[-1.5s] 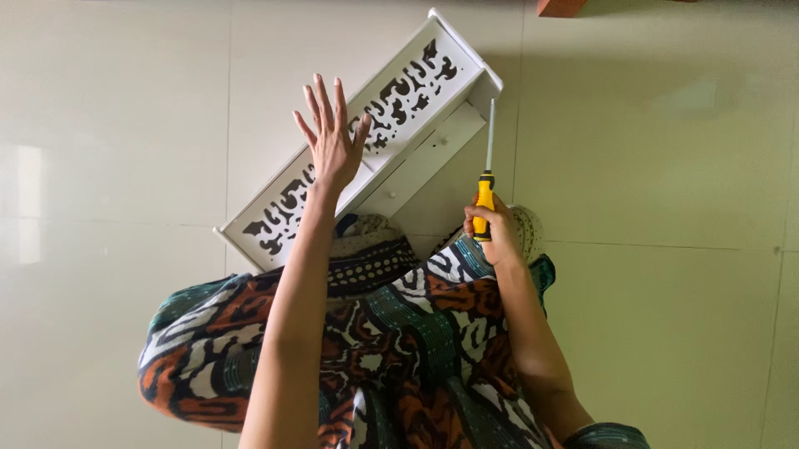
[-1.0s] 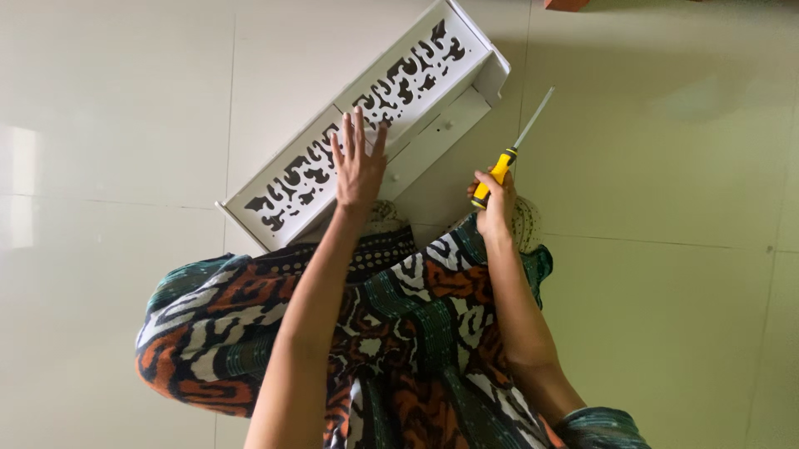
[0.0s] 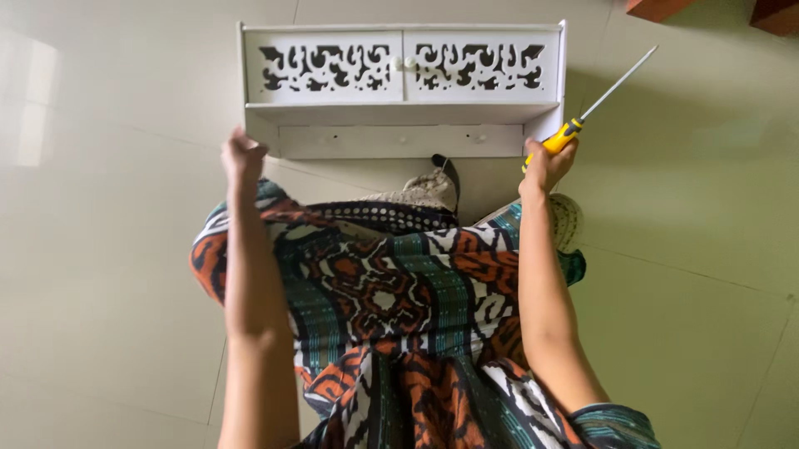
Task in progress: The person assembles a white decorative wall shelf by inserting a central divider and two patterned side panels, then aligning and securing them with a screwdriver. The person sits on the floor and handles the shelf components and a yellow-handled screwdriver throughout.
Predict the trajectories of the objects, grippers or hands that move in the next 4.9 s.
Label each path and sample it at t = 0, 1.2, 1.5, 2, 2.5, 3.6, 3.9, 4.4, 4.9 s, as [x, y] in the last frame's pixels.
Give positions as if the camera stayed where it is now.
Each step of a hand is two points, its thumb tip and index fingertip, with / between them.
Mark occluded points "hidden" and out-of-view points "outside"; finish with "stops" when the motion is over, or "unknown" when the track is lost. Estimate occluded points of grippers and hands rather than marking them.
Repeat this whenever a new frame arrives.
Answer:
white decorative wall shelf: [402, 97] [387, 89] [365, 107] [363, 96] [354, 104] [370, 124] [366, 120] [370, 115] [373, 104]
yellow-handled screwdriver: [567, 132] [566, 97] [554, 61] [537, 31] [545, 38] [571, 63] [557, 52] [550, 65] [556, 66]
left hand: [262, 147]/[252, 133] [247, 140]/[250, 146] [204, 124]/[205, 132] [198, 104]/[199, 118] [190, 108]/[192, 125] [209, 132]/[206, 135] [207, 129]/[202, 130] [220, 151]/[206, 125] [219, 157]/[197, 131]
right hand: [532, 139]/[561, 130] [536, 102]/[556, 101] [539, 86]/[552, 71] [539, 67]/[549, 51] [524, 70]/[540, 60] [547, 88]/[564, 79] [539, 80]/[555, 72] [536, 82]/[547, 77] [532, 83]/[544, 82]

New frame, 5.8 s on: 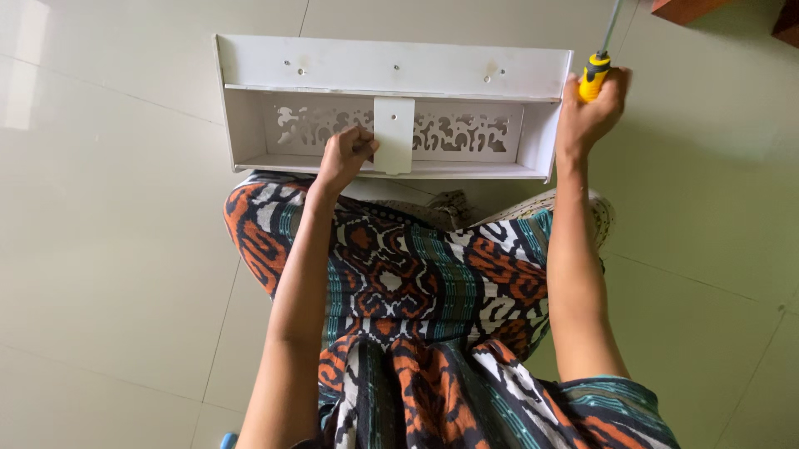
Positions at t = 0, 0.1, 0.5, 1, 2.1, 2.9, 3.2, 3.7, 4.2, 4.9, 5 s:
white decorative wall shelf: [395, 105] [395, 102] [397, 108] [401, 111] [403, 110] [400, 103] [404, 83] [403, 72] [398, 67] [390, 54] [392, 54]
yellow-handled screwdriver: [597, 69] [562, 78] [424, 129] [432, 128] [433, 128] [450, 125] [509, 57] [466, 3] [468, 8] [470, 64] [470, 77]
left hand: [376, 141]/[375, 141] [377, 141]/[375, 140] [378, 149]/[377, 148] [384, 153]/[384, 151] [389, 158]/[384, 150] [387, 152]/[378, 150] [384, 156]/[374, 141] [388, 171]/[384, 165] [398, 142]/[397, 151] [372, 113]/[337, 99] [394, 160]/[349, 124]
right hand: [576, 76]/[595, 73] [532, 93]/[544, 83] [411, 150]/[424, 143] [415, 150]/[429, 146] [417, 150]/[429, 144] [434, 131]/[441, 131] [492, 75]/[499, 56] [463, 27]/[480, 12] [463, 34]/[479, 24] [452, 78]/[477, 76] [451, 91]/[477, 91]

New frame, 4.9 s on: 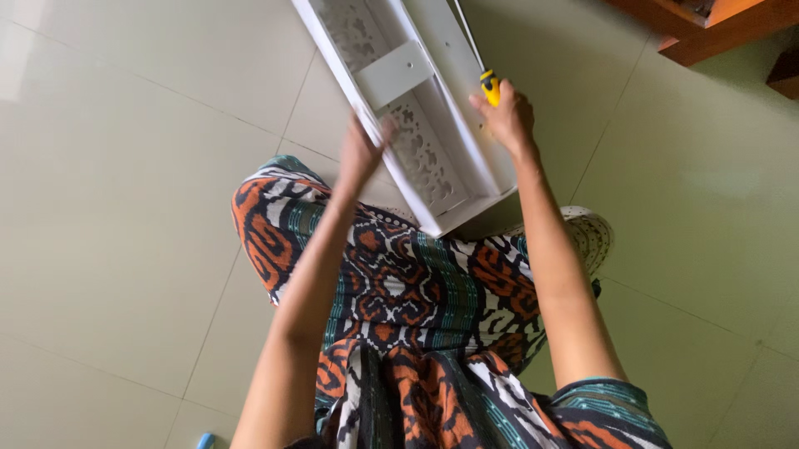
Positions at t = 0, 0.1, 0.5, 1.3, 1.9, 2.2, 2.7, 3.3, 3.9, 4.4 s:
white decorative wall shelf: [415, 69] [417, 69] [426, 75] [452, 68] [438, 70] [450, 75] [461, 124] [464, 124] [459, 132] [451, 134]
yellow-handled screwdriver: [491, 85] [489, 98] [492, 121] [488, 140] [509, 95] [518, 63] [528, 140] [514, 138] [446, 191] [429, 204]
left hand: [392, 124]/[357, 107] [409, 171]/[367, 133] [396, 178]/[368, 132] [356, 175]/[361, 134] [314, 130]/[269, 91] [323, 153]/[288, 122] [303, 120]/[291, 92] [386, 199]/[385, 196] [369, 178]/[376, 171] [355, 177]/[376, 169]
right hand: [472, 97]/[496, 98] [470, 109]/[495, 112] [473, 130]/[494, 133] [466, 147]/[481, 153] [499, 102]/[509, 80] [516, 76]/[526, 58] [513, 151]/[531, 138] [509, 172]/[512, 124] [461, 209]/[471, 185] [441, 220]/[449, 202]

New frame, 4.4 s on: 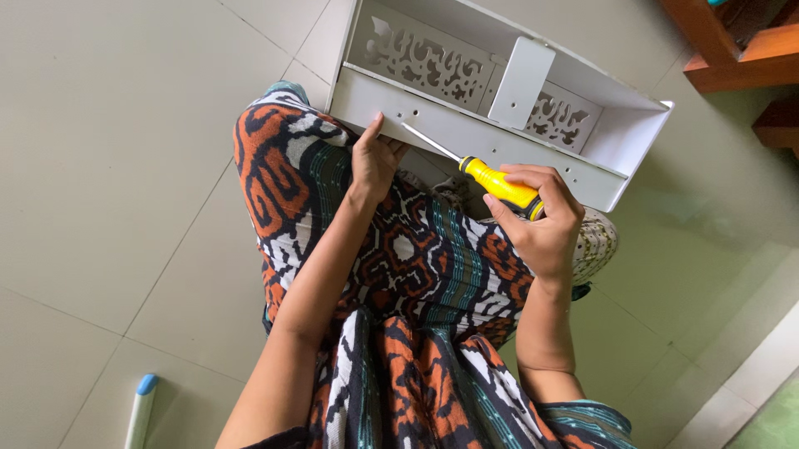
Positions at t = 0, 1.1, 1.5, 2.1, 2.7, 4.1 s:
yellow-handled screwdriver: [483, 175] [441, 120] [430, 113] [433, 101] [433, 108] [433, 117]
left hand: [379, 116]/[396, 114] [384, 116]/[404, 116] [384, 115]/[404, 119] [395, 120]/[405, 119] stops
right hand: [489, 195]/[509, 179] [435, 144]/[459, 105] [434, 143]/[412, 109] [423, 112]/[453, 70] [437, 130]/[450, 84] [440, 138]/[433, 101]

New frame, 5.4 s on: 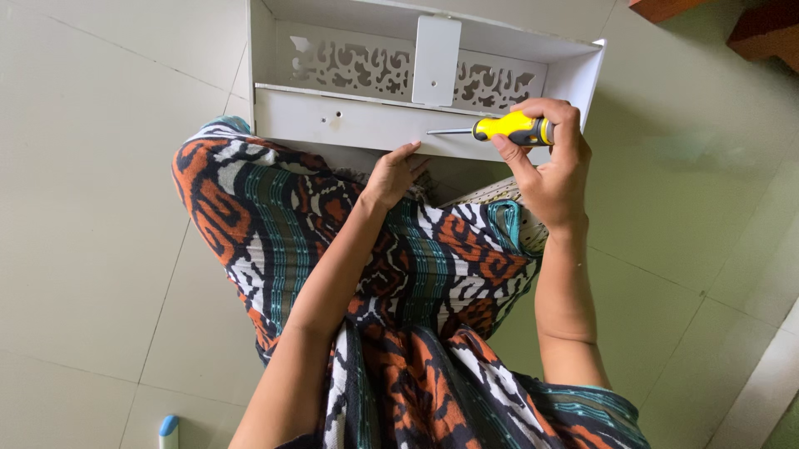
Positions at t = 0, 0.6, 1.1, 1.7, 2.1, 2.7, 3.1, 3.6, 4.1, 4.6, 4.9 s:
yellow-handled screwdriver: [492, 128] [464, 132] [458, 133] [463, 131] [474, 135] [459, 140] [461, 138] [465, 130] [468, 128] [547, 125] [603, 143]
right hand: [495, 135]/[528, 113] [463, 145]/[477, 112] [457, 150]/[454, 111] [482, 150]/[463, 133] [462, 138]/[495, 118] [471, 164]/[462, 129] [466, 158]/[451, 129] [496, 147]/[483, 119] [467, 149]/[488, 105] [561, 136]/[603, 107] [617, 153]/[664, 130]

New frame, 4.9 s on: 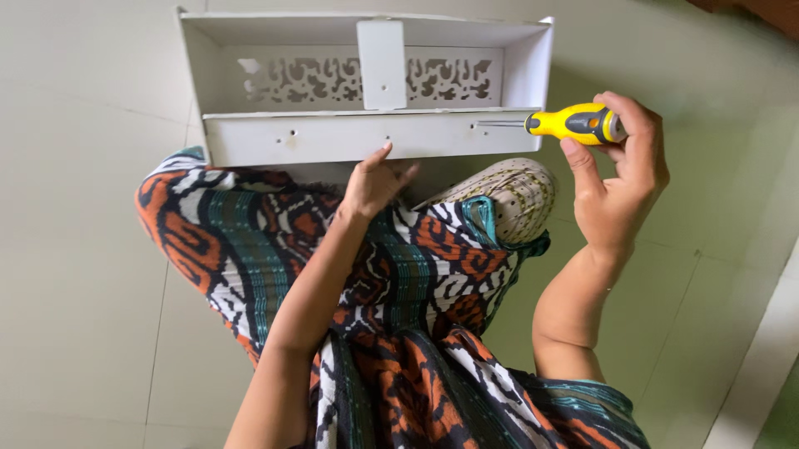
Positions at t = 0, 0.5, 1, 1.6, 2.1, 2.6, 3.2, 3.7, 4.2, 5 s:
left hand: [387, 149]/[404, 148] [463, 142]/[474, 146] stops
right hand: [562, 132]/[603, 103] [572, 141]/[608, 115] [573, 139]/[608, 115] [565, 125]/[614, 109] [561, 142]/[582, 112] [570, 139]/[598, 105] [570, 131]/[595, 96] [577, 131]/[591, 98] [579, 125]/[599, 93] [572, 126]/[591, 97]

